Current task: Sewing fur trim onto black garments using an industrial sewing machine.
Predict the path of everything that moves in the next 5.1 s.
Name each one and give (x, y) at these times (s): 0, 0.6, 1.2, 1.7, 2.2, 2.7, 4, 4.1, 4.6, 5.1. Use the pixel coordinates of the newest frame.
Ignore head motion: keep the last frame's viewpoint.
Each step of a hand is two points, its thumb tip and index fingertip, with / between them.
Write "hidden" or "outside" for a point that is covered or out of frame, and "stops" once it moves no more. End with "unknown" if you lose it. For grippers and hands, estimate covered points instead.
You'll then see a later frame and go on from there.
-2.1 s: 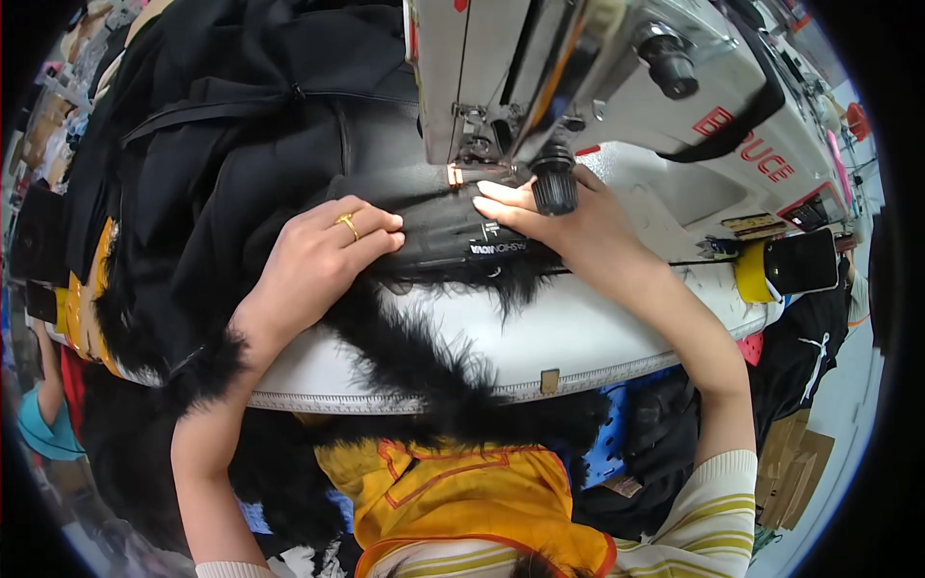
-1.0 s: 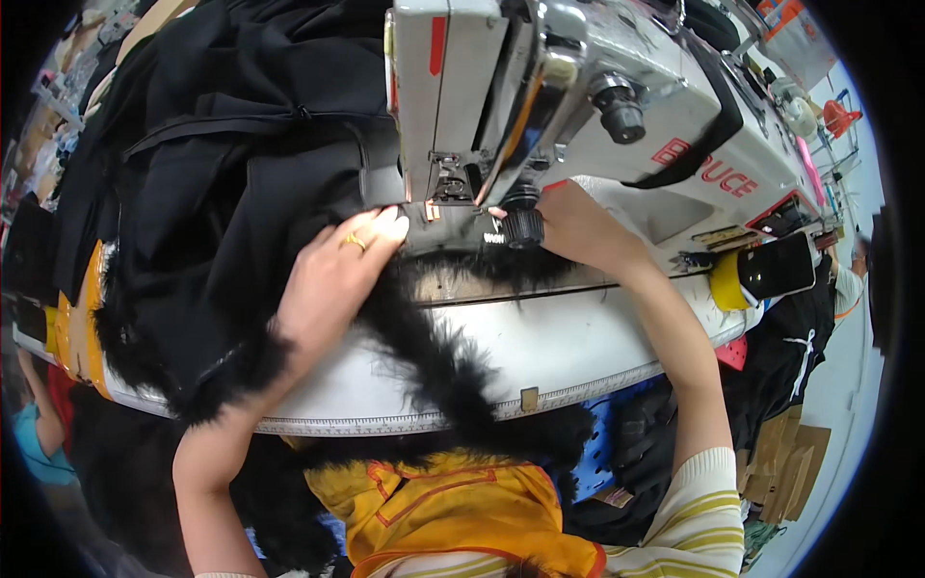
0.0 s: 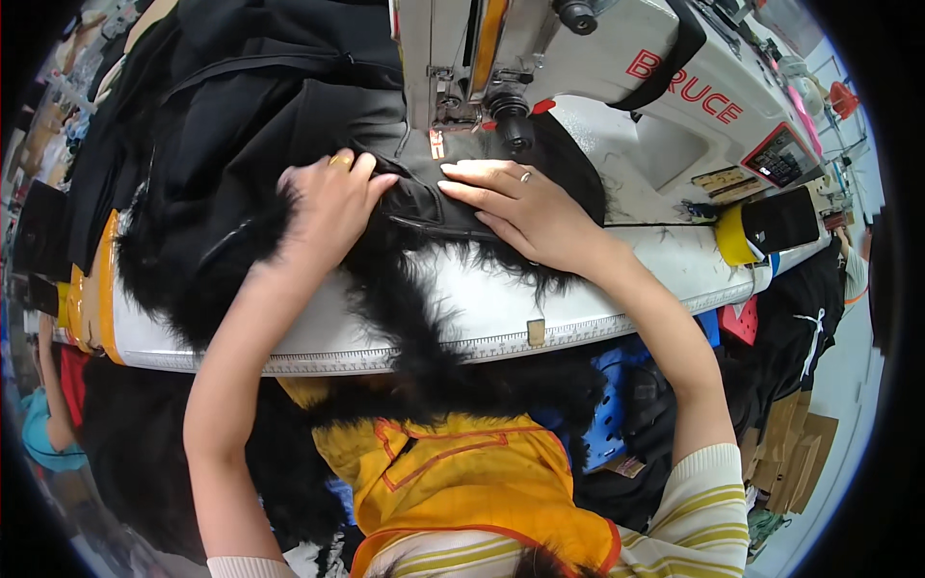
black garment with fur edging: (296, 130) (270, 126) (267, 117) (306, 142) (305, 153) (307, 147) (303, 143) (302, 145) (289, 76) (304, 114)
black fur trim strip: (409, 325) (409, 325) (409, 325) (409, 325) (409, 325) (409, 325) (452, 287) (460, 306) (443, 265) (261, 337)
left hand: (377, 182)/(360, 174) (346, 125)/(342, 140) (303, 144)/(300, 121) (386, 221)/(385, 178) (307, 290)/(334, 243) (252, 352)/(242, 337) (430, 302)/(424, 270) (419, 250)/(418, 211) (366, 142)/(392, 96) (183, 242)/(191, 223)
right hand: (486, 217)/(451, 186) (467, 216)/(446, 161) (459, 234)/(446, 167) (470, 216)/(452, 166) (471, 204)/(467, 151) (527, 194)/(540, 145) (483, 154)/(493, 153) (481, 150)/(491, 156) (509, 188)/(503, 147) (499, 180)/(493, 139)

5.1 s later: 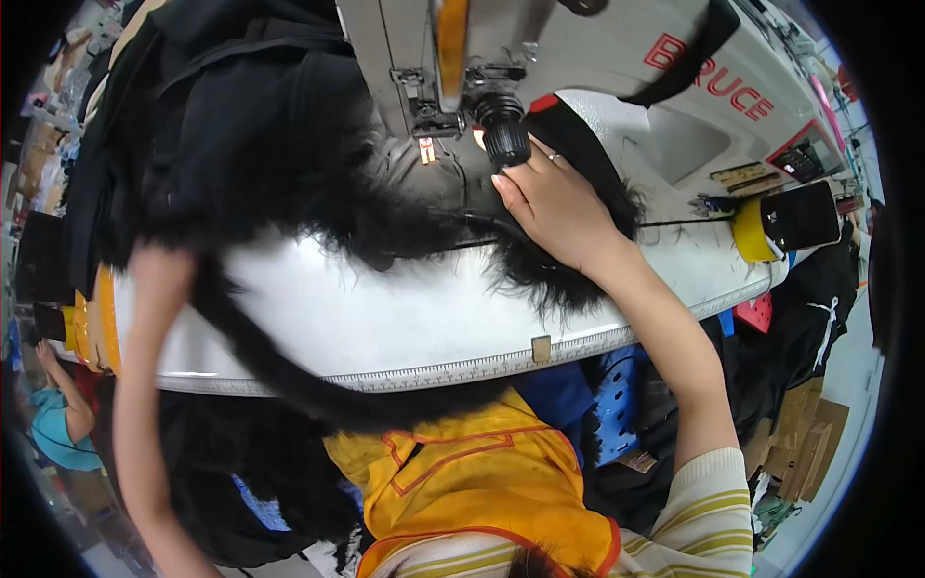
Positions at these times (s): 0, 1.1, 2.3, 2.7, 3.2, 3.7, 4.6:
black garment with fur edging: (282, 123) (268, 133) (280, 123) (277, 117) (274, 134) (269, 120) (261, 108)
black fur trim strip: (260, 354) (101, 323) stops
left hand: (177, 262)/(182, 242) (404, 230)/(421, 199) (396, 198)/(420, 168) (392, 231)/(410, 187) (400, 250)/(435, 215) (380, 209)/(422, 186) (384, 183)/(410, 156)
right hand: (498, 180)/(489, 134) (499, 215)/(489, 189) (513, 176)/(526, 169) (506, 209)/(496, 169) (515, 228)/(445, 204) (534, 170)/(520, 158) (509, 155)/(500, 151)

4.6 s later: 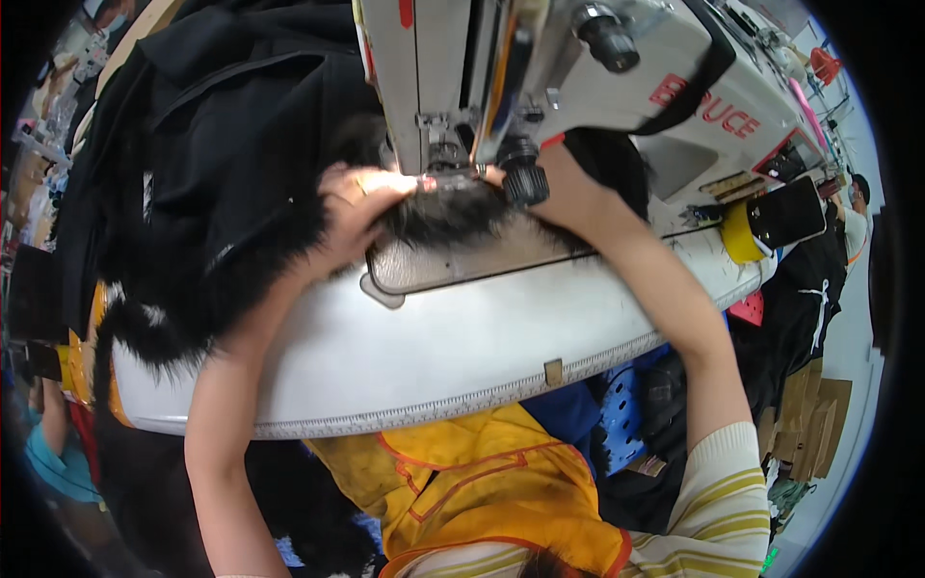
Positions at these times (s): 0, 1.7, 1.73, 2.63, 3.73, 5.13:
left hand: (387, 218)/(412, 191) (394, 230)/(422, 205) (394, 231)/(422, 205) (397, 259)/(420, 240) (397, 220)/(420, 201) (391, 219)/(410, 202)
right hand: (508, 184)/(499, 181) (526, 192)/(498, 182) (524, 195)/(498, 184) (524, 262)/(476, 223) (540, 220)/(501, 207) (538, 231)/(492, 197)

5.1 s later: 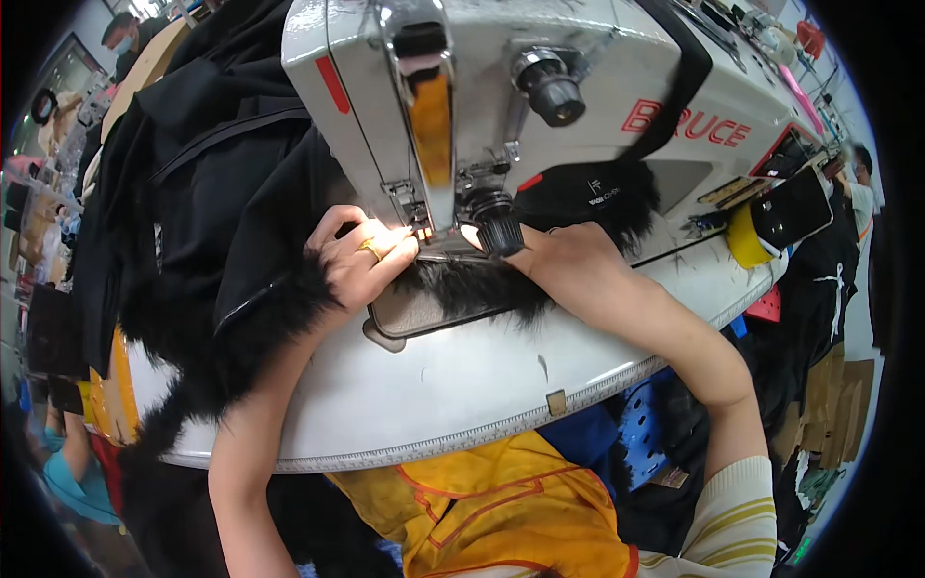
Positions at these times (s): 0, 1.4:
right hand: (537, 262)/(488, 233) (480, 277)/(443, 240)

